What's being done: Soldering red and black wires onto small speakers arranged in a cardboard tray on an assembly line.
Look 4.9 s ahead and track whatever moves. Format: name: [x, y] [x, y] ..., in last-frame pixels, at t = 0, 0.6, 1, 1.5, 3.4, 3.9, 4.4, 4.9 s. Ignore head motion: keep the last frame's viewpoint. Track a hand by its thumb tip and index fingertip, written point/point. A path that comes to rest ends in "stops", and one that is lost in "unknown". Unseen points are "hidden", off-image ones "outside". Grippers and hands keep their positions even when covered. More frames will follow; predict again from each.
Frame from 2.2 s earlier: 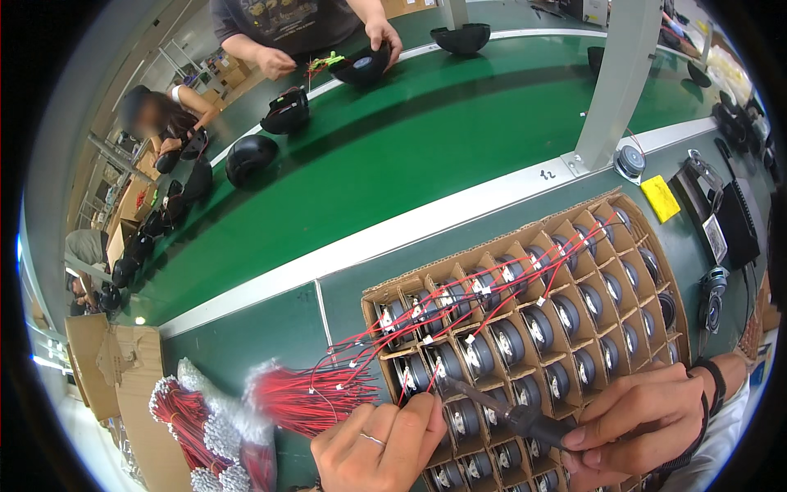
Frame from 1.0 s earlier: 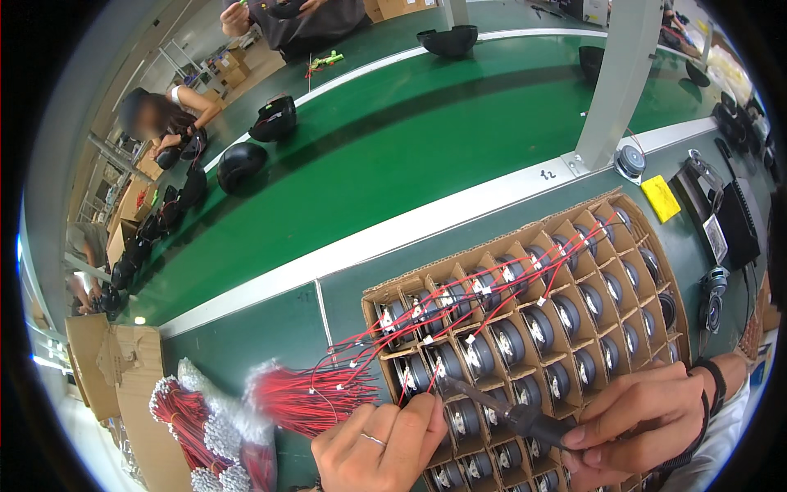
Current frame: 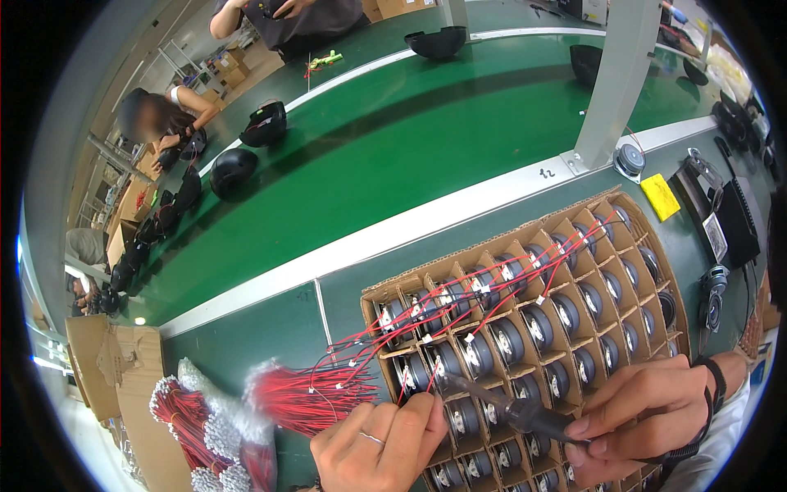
black soldering iron: [532, 416] [531, 417] [531, 418] [530, 418] [533, 414] [543, 409] stops
right hand: [572, 451]/[613, 443] [565, 463]/[588, 453] [584, 453]/[616, 443] [590, 447]/[616, 443] [585, 445]/[612, 441] [575, 456]/[618, 440] [581, 449]/[623, 437] [579, 449]/[620, 436]

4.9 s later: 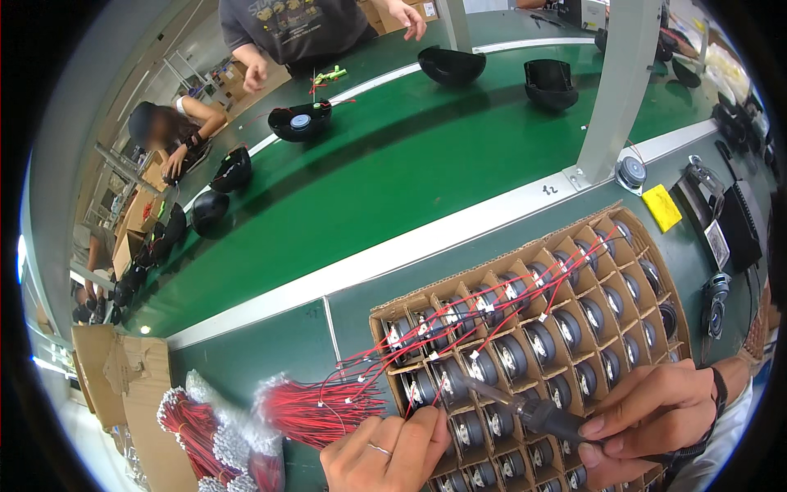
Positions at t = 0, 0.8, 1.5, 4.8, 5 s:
black soldering iron: [546, 416] [547, 403] [553, 377] [550, 384] [553, 385]
right hand: [578, 457]/[617, 445] [572, 448]/[608, 444] [578, 431]/[608, 438] [584, 433]/[604, 442] [584, 434]/[608, 441]

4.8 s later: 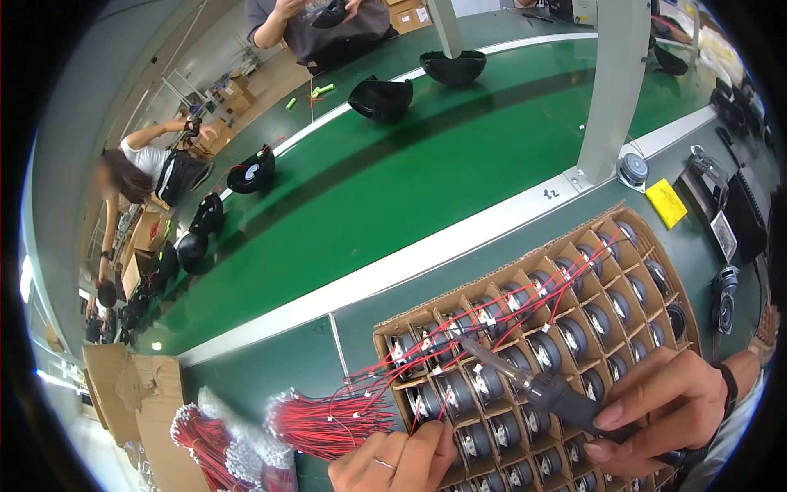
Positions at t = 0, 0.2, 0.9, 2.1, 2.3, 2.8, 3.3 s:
left hand: [437, 430]/[437, 427] [440, 429]/[440, 426] [437, 428]/[439, 426] [433, 427]/[434, 426] [432, 427]/[432, 427] [436, 428]/[435, 427] [432, 425]/[424, 418]

